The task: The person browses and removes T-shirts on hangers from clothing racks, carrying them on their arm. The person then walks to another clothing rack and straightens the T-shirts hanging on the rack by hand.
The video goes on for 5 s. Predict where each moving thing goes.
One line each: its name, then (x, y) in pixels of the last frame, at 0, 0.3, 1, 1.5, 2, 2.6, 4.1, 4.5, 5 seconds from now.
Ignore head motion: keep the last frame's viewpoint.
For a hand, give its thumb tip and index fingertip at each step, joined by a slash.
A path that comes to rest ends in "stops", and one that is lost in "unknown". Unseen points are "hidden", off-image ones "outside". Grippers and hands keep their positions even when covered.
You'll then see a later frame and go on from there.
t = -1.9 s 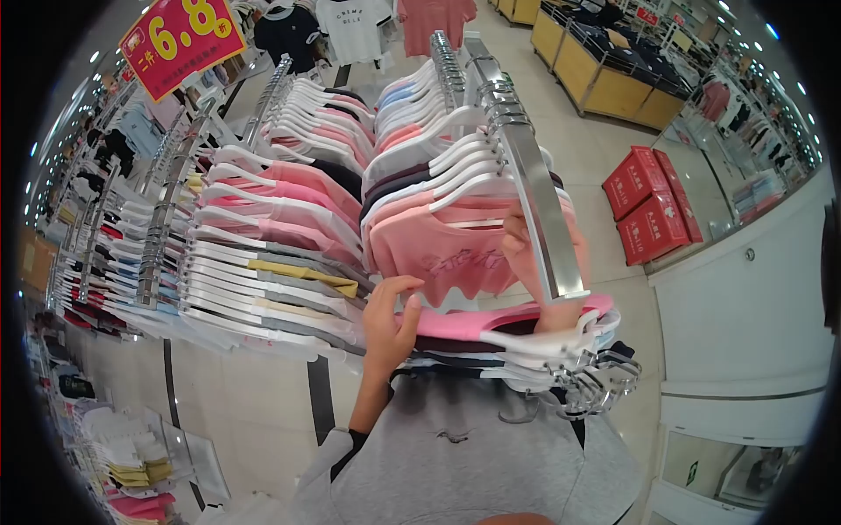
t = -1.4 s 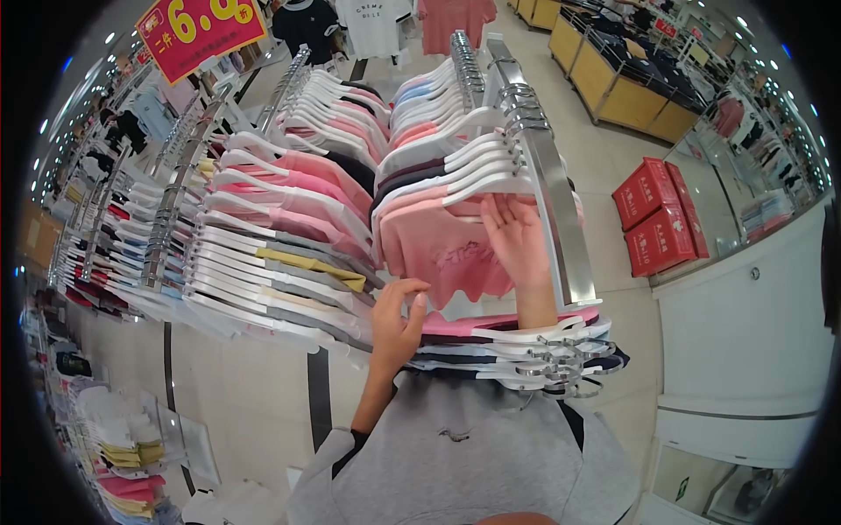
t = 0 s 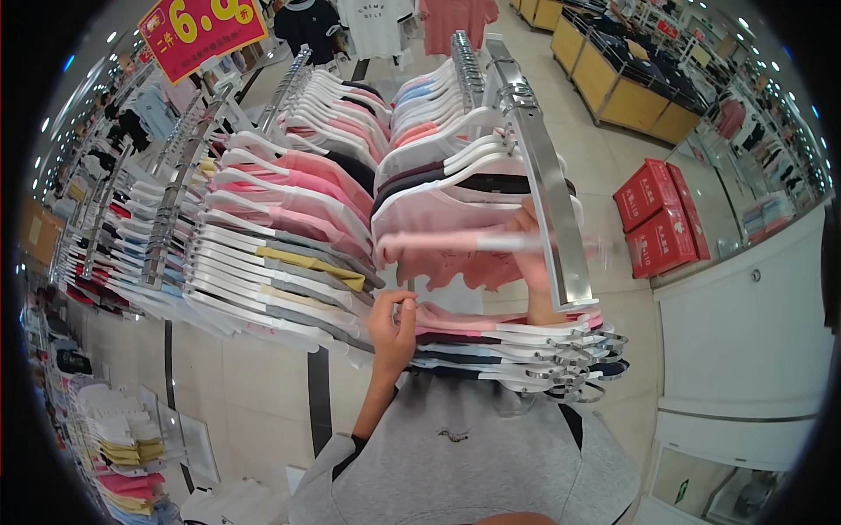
white T-shirt with pink and black print: (410, 155) (410, 155) (410, 155) (410, 155) (410, 155) (410, 155) (410, 155) (410, 155) (466, 196)
maroon T-shirt with pink print: (409, 173) (409, 173) (409, 173) (409, 173) (409, 173) (409, 173) (444, 250) (445, 246) (456, 262)
charcoal T-shirt with girl print: (407, 182) (407, 182) (407, 182) (407, 182) (456, 223) (457, 280) (436, 260) (439, 257) (447, 270)
white T-shirt with girl print: (434, 213) (434, 213) (460, 233) (459, 302) (459, 302) (461, 297) (445, 269) (447, 265) (455, 283)
salmon pink T-shirt: (460, 249) (455, 318) (458, 312) (456, 311) (455, 311) (458, 306) (447, 276) (450, 274) (456, 291)
salmon pink T-shirt: (453, 319) (455, 325) (457, 320) (455, 319) (455, 319) (457, 314) (449, 284) (452, 282) (457, 300)
bright pink T-shirt: (456, 332) (455, 330) (455, 327) (454, 326) (454, 326) (456, 321) (448, 294) (452, 290) (456, 308)
maroon T-shirt with pink print: (453, 339) (452, 338) (453, 335) (451, 333) (452, 334) (454, 328) (450, 303) (454, 299) (457, 316)
bunch of blue and navy T-shirts on hangers: (486, 367) (488, 367) (489, 364) (489, 362) (487, 362) (488, 358) (477, 340) (481, 336) (482, 346)
right hand: (583, 233)/(562, 214) (547, 219)/(524, 193) (555, 205)/(549, 190) (542, 195)/(515, 167) (539, 195)/(522, 168) (535, 191)/(512, 168) (522, 160)/(509, 139) (529, 147)/(527, 135) (563, 166)/(548, 145)

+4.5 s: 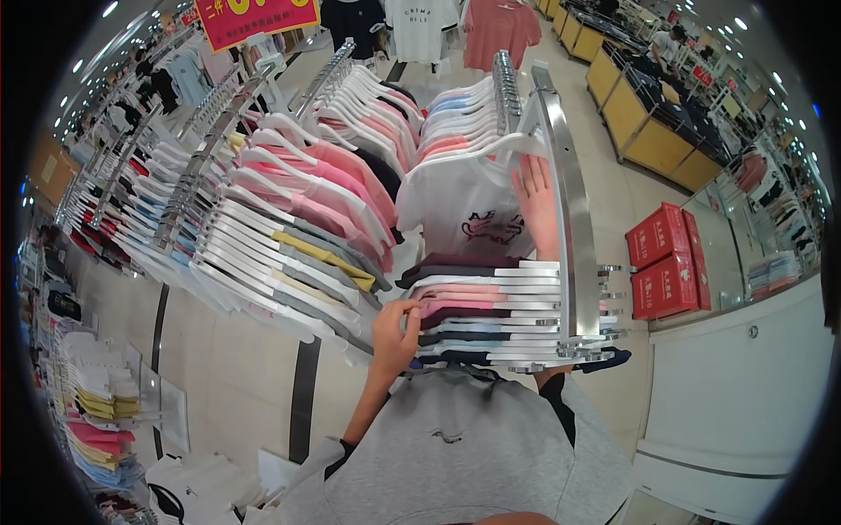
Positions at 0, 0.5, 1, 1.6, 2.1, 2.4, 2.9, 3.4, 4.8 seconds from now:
white T-shirt with pink and black print: (473, 207) (491, 218) (490, 294) (499, 319) (529, 315) (536, 282) (496, 225) (442, 163) (442, 163)
maroon T-shirt with pink print: (460, 261) (470, 279) (478, 300) (495, 327) (515, 336) (504, 331) (500, 333) (514, 340) (492, 241)
charcoal T-shirt with girl print: (456, 272) (462, 290) (471, 308) (487, 327) (499, 341) (486, 335) (482, 330) hidden (481, 324)
white T-shirt with girl print: (459, 280) (465, 299) (474, 315) hidden hidden hidden hidden hidden (477, 333)
salmon pink T-shirt: (461, 289) (466, 308) (471, 322) (483, 336) (493, 347) (485, 343) (480, 340) hidden (472, 338)
salmon pink T-shirt: (461, 297) (465, 316) (469, 328) (479, 341) (487, 352) (479, 347) (475, 345) hidden (467, 343)
bright pink T-shirt: (459, 304) (462, 323) (465, 333) (477, 348) (479, 355) (471, 350) (468, 349) hidden (461, 347)
maroon T-shirt with pink print: (460, 314) (462, 330) (467, 341) (472, 357) (476, 363) (472, 358) (466, 356) hidden (459, 354)
bunch of blue and navy T-shirts on hangers: (480, 353) (481, 364) (491, 375) (489, 393) (486, 399) (478, 396) stops
left hand: (414, 310)/(417, 307) (419, 308)/(420, 305) (434, 310)/(436, 306) (489, 329)/(490, 311) (510, 302)/(497, 296) (495, 249)/(481, 248) (473, 154)/(462, 159) (508, 333)/(516, 312) (468, 180)/(460, 175)
right hand: (555, 177)/(556, 165) (586, 201)/(575, 179) (563, 232)/(552, 228) (571, 281)/(560, 268) (590, 321)/(584, 298) (591, 334)/(581, 309) (596, 332)/(588, 311) (591, 320)/(583, 300) (579, 316)/(572, 297)

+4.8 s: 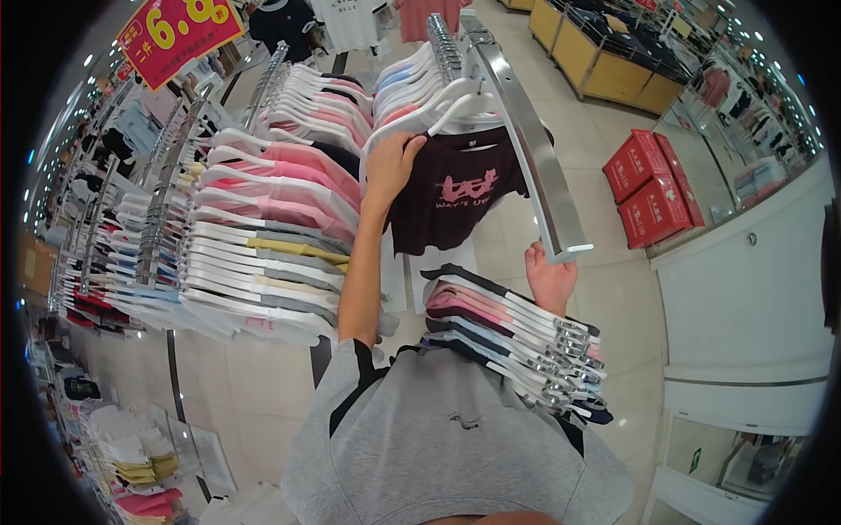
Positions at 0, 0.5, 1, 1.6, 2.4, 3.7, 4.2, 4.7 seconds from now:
maroon T-shirt with pink print: (460, 190) (392, 137) stops
charcoal T-shirt with girl print: (473, 280) (447, 269) (500, 261) (469, 203) (394, 152) stops
white T-shirt with girl print: (470, 289) hidden hidden (472, 282) (518, 277) (392, 159) stops
salmon pink T-shirt: (467, 294) hidden hidden (465, 287) hidden (489, 293) (507, 268) (475, 219)
salmon pink T-shirt: (463, 301) hidden hidden (460, 297) hidden hidden (487, 307) (468, 296)
left hand: (422, 139)/(414, 138) (512, 311)/(509, 297) (518, 214)/(503, 216) (461, 139)/(451, 148) (522, 287)/(514, 279) (496, 271)/(493, 255) (513, 261)/(512, 252) (470, 169)/(461, 169)
right hand: (569, 248)/(557, 229) (567, 240)/(554, 222) (567, 244)/(547, 218) (569, 248)/(547, 225) (557, 234)/(547, 213) (558, 234)/(535, 213) (548, 235)/(535, 216) (565, 243)/(535, 220)

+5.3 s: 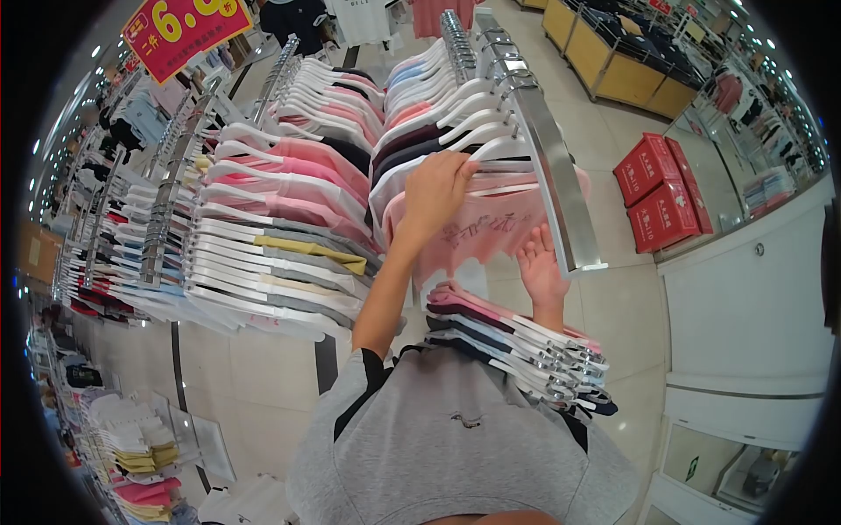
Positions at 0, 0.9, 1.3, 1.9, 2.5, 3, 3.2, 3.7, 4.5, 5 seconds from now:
salmon pink T-shirt: (480, 226) (410, 177) stops
salmon pink T-shirt: (473, 299) (513, 301) (514, 317) (520, 244) (492, 228) (423, 196) stops
bright pink T-shirt: (463, 302) hidden hidden (474, 306) (472, 299) (457, 292) (457, 293) (524, 238) (434, 211) (434, 211)
maroon T-shirt with pink print: (463, 311) hidden hidden (467, 313) (466, 309) (442, 304) (443, 304) (490, 313) (508, 319) (467, 305)
bunch of blue and navy T-shirts on hangers: (486, 349) (490, 350) (491, 351) (490, 350) (489, 347) (500, 354) (501, 352) (495, 351) (501, 352) (512, 361)
left hand: (473, 167)/(468, 160) (525, 287)/(514, 285) (518, 327)/(510, 312) (511, 204)/(503, 196) (481, 195)/(465, 194) (519, 327)/(519, 309) (525, 326)/(520, 315) (528, 208)/(513, 200) (501, 266)/(499, 250) (536, 336)/(537, 323)
right hand: (564, 247)/(548, 226) (563, 245)/(547, 228) (566, 247)/(550, 226) (575, 261)/(545, 232) (572, 249)/(542, 225) (557, 239)/(541, 226) (561, 241)/(540, 222) (569, 253)/(540, 230) (561, 243)/(536, 225) (556, 238)/(538, 227)

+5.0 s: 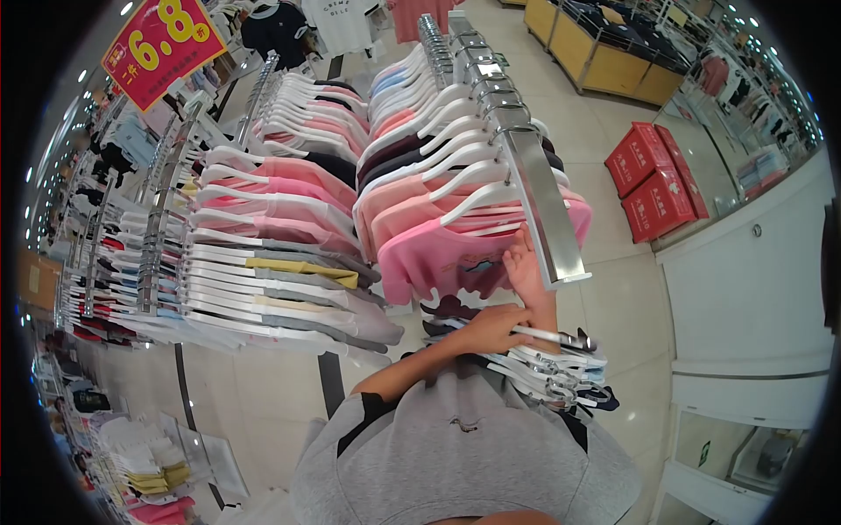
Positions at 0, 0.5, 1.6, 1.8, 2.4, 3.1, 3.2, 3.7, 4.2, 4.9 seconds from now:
maroon T-shirt with pink print: (460, 312) (490, 279) (475, 268) (476, 266) (475, 265) (400, 242) stops
pale blue-white T-shirt: (485, 333) (484, 331) (486, 328) (486, 328) (485, 326) (505, 338) (503, 338) (522, 314) (508, 261) (398, 267)
light blue printed T-shirt: hidden hidden hidden hidden hidden hidden hidden hidden (495, 339) (523, 356)
left hand: (532, 339)/(532, 326) (530, 241)/(530, 226) (481, 217)/(472, 211) (481, 221)/(473, 212) (481, 217)/(473, 210) (500, 304)/(499, 291) (509, 341)/(506, 322) (524, 295)/(519, 287) (515, 234)/(509, 226) (519, 336)/(513, 327)
right hand: (546, 240)/(527, 230) (562, 264)/(532, 237) (560, 256)/(524, 234) unknown

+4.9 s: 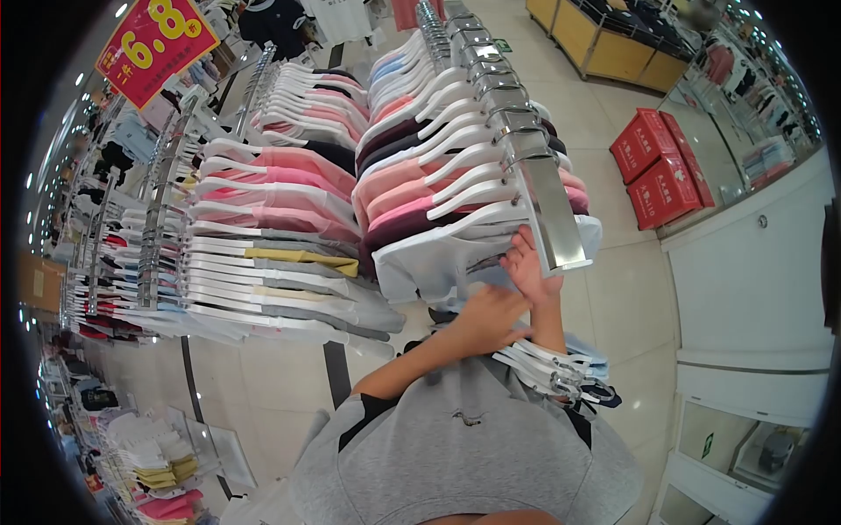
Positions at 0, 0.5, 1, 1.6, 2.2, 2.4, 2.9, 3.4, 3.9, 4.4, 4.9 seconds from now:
light blue printed T-shirt: (526, 344) (538, 317) (507, 267) (480, 272) (414, 346) stops
charcoal T-shirt with girl print: hidden hidden (497, 327) (497, 342) (456, 344) (459, 354) (570, 364) (537, 326) (526, 321) stops
bunch of blue and navy T-shirts on hangers: (515, 365) (516, 364) (513, 362) (499, 373) (489, 403) (496, 412) (519, 421) (534, 429) (537, 426) stops
left hand: (520, 323)/(515, 314) (542, 318)/(538, 305) (507, 245)/(492, 239) (473, 254)/(463, 248) (498, 379)/(494, 374) (498, 399)/(495, 387) (515, 337)/(506, 330) (479, 292)/(472, 285) (465, 284)/(459, 279) stops
right hand: (556, 245)/(522, 227) (556, 250)/(526, 235) (565, 280)/(526, 257) (551, 270)/(518, 250) (516, 294)/(513, 283) (527, 301)/(524, 290) (557, 339)/(545, 324) (567, 349)/(555, 334) (571, 347)/(561, 334) unknown

